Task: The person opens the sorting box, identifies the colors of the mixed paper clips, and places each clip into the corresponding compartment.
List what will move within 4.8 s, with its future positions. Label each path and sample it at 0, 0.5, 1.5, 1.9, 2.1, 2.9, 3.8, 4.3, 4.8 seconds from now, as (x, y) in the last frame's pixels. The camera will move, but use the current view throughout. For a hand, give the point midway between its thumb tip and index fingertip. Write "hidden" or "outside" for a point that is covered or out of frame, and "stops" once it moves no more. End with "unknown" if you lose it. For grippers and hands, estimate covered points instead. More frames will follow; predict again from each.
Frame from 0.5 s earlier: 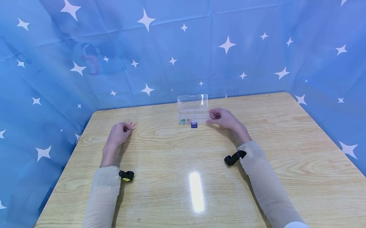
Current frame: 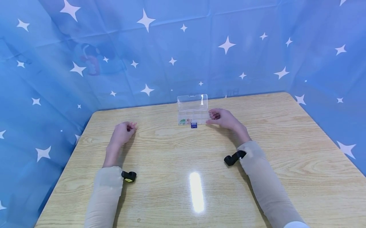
red paper clip: (137, 128) (146, 124) (172, 117) (182, 116) (185, 116) (189, 119) hidden hidden hidden
left hand: (139, 129) (149, 125) (175, 118) (183, 117) (187, 117) (193, 118) (183, 118) (172, 119) (161, 119)

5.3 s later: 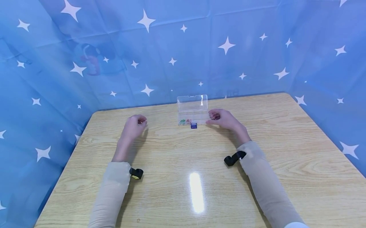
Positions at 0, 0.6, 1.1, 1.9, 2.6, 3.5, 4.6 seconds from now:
pink paper clip: hidden hidden (135, 124) (137, 125) (145, 124) (163, 119) (179, 114)
left hand: (150, 121) (139, 122) (138, 124) (139, 126) (148, 124) (167, 119) (182, 115)

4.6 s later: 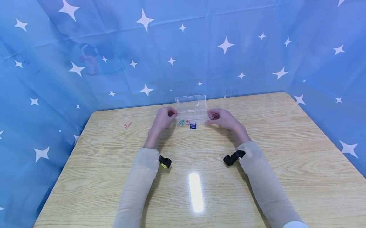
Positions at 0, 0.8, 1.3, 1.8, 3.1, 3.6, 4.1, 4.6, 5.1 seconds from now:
left hand: (181, 114) (183, 115) (177, 116) (169, 117) (143, 120) (133, 121) (133, 123) stops

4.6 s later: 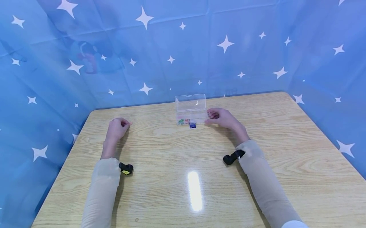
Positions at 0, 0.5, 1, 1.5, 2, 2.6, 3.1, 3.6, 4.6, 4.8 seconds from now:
pink paper clip: (131, 124) (132, 123) (140, 120) (150, 118) (161, 113) (174, 113) (179, 112) (178, 114) (179, 118) hidden
left hand: (133, 124) (135, 123) (143, 121) (153, 119) (165, 115) (177, 114) (182, 113) (182, 114) (168, 118) (165, 118)

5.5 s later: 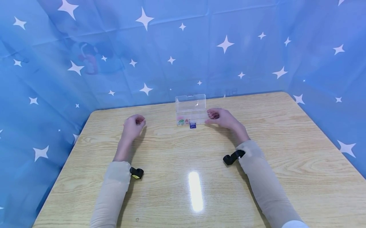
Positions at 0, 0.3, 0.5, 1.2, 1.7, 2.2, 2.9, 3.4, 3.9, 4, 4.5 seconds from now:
pink paper clip: hidden hidden hidden (125, 126) (126, 125) (129, 125) (141, 119) (151, 117) (163, 114) (166, 113) hidden
left hand: (148, 120) (140, 121) (135, 122) (128, 125) (129, 126) (132, 127) (144, 120) (154, 118) (167, 115) (169, 114) unknown

